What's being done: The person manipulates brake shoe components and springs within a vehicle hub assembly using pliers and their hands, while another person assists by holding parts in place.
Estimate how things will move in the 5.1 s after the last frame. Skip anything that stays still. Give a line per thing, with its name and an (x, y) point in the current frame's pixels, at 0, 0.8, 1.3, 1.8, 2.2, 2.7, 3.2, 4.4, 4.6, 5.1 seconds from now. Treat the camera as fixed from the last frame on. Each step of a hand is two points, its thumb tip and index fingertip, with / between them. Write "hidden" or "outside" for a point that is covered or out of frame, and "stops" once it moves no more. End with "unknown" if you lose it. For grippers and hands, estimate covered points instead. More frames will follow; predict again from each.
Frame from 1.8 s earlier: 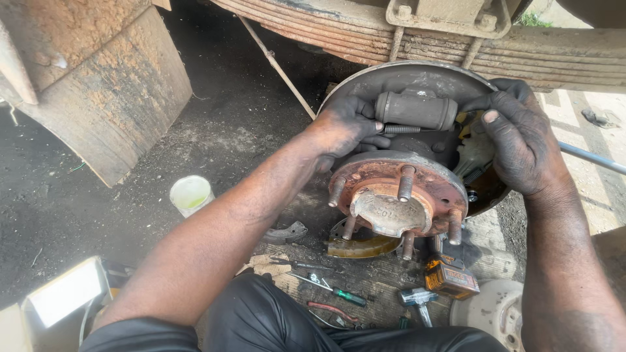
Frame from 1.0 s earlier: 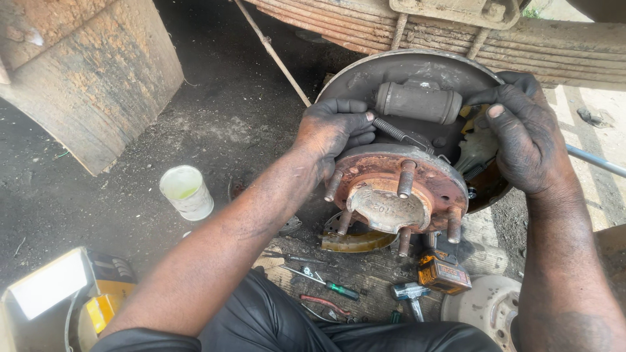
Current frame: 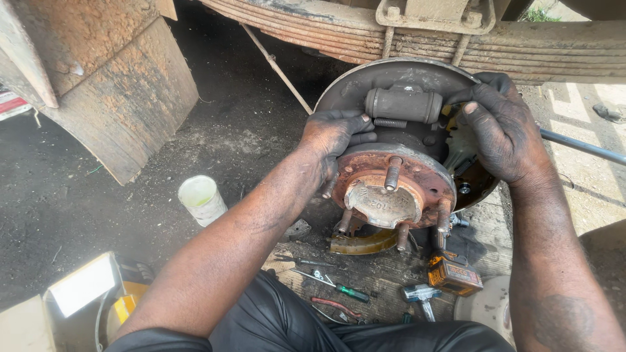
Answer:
coiled brake return spring: (390, 123) (402, 116) (410, 120) (411, 128) (403, 126) (413, 128) (416, 127) (408, 135) (409, 140) (407, 142)
left hand: (363, 118)/(364, 118) (365, 112)/(367, 108) (371, 121)/(368, 114) (369, 127)/(371, 122) (359, 126)/(362, 120) (367, 126)/(368, 121) (369, 125)/(367, 122) (364, 133)/(365, 128) (369, 139)/(371, 132) (371, 142)/(366, 137)

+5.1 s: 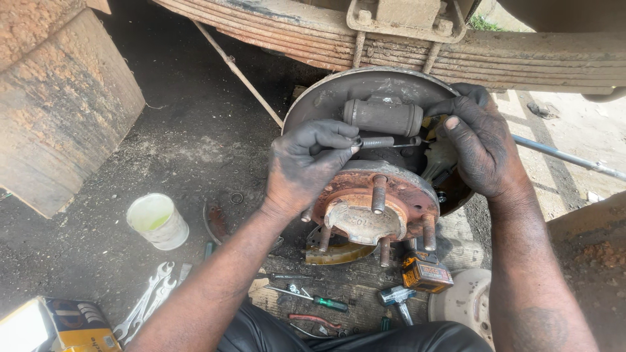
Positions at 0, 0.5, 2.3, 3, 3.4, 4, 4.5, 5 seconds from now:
coiled brake return spring: (378, 143) (410, 157) hidden (446, 175) stops
pliers with one red handle: (320, 326) (320, 326) (320, 326) (333, 326) (339, 315) (379, 293) (429, 236) (435, 236)
left hand: (352, 151)/(347, 146) (382, 178)/(402, 180) (306, 283)/(309, 273) (326, 327)/(332, 314) (344, 324)/(329, 326) (379, 329)/(386, 306) (436, 282)/(445, 251) (444, 271)/(452, 252)

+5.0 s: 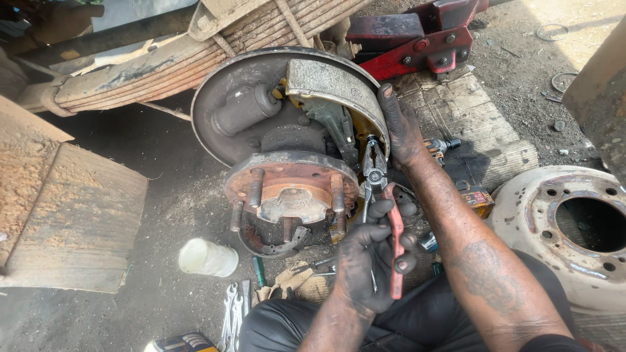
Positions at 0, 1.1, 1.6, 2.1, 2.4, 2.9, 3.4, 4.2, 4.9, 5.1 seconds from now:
pliers with one red handle: (377, 191) (369, 202) (373, 199) (374, 194) (374, 193) (373, 189) (382, 183) (368, 182) (350, 240) (356, 261)
left hand: (385, 229)/(389, 203) (383, 244)/(395, 201) (381, 245)/(389, 197) (380, 212)/(381, 198) (375, 204)/(386, 204) (386, 209)/(392, 209) (397, 223)/(413, 190) (370, 224)/(397, 190) (364, 260)/(353, 240) (359, 264)/(364, 272)
right hand: (390, 90)/(365, 103) (390, 96)/(369, 105) (390, 97)/(363, 110) (390, 97)/(362, 110) (388, 95)/(358, 114) (388, 94)/(355, 111) (387, 94)/(354, 111) (386, 99)/(356, 105) (388, 95)/(357, 100) (386, 91)/(359, 107)

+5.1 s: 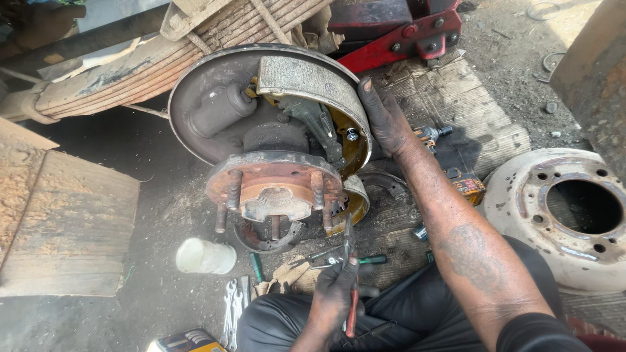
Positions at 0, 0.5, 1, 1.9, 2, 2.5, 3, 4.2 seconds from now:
pliers with one red handle: (350, 256) (363, 198) (356, 190) (357, 182) stops
left hand: (353, 259)/(359, 267) (362, 246)/(381, 201) (362, 235)/(372, 193) (366, 198)/(379, 193) (365, 197)/(379, 194) (371, 203)/(384, 190) (376, 218)/(389, 194) (385, 216)/(395, 182)

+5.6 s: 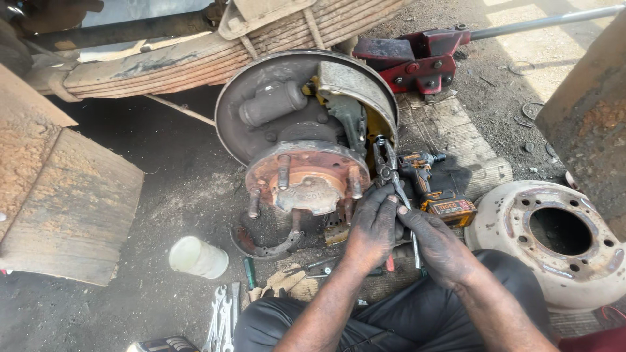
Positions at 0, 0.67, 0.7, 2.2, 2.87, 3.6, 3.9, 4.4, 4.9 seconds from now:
pliers with one red handle: (389, 181) (381, 184) (381, 184) (363, 171) (363, 181) (373, 190) (382, 184) (388, 178) (385, 176)
left hand: (395, 198)/(399, 188) (396, 247)/(379, 201) (397, 247)/(380, 201) (351, 233)/(365, 194) (352, 220)/(373, 193) (383, 241)/(375, 210) (383, 245)/(380, 210) (398, 233)/(391, 213) (439, 241)/(412, 195)
right hand: (408, 210)/(395, 216) (399, 216)/(385, 210) (399, 216)/(385, 209) (387, 227)/(379, 215) (369, 221)/(395, 173) (380, 209)/(359, 194) (393, 212)/(364, 184) (400, 206)/(372, 183) (396, 205)/(374, 215)

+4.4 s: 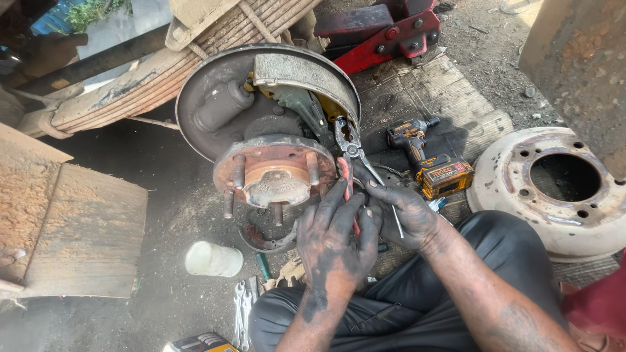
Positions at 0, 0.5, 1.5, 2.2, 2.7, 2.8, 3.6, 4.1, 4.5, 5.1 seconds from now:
pliers with one red handle: (354, 160) (352, 158) (352, 157) (349, 156) (356, 163) (355, 161) (334, 163) (341, 170) (338, 173) (339, 175)
left hand: (369, 215)/(359, 196) (405, 217)/(374, 175) (392, 205)/(365, 175) (364, 197)/(356, 186) (367, 216)/(367, 203) (362, 211)/(361, 197) (330, 219)/(332, 196) (287, 201)/(287, 170) (317, 48)/(322, 38) (349, 49)/(359, 13)
right hand: (372, 186)/(345, 167) (374, 185)/(355, 199) (378, 191)/(365, 203) (373, 170)/(342, 182) (380, 181)/(353, 185) (381, 179)/(352, 185) (353, 181)/(342, 194) (354, 186)/(341, 197) (350, 184)/(324, 196) (349, 189)/(329, 197)

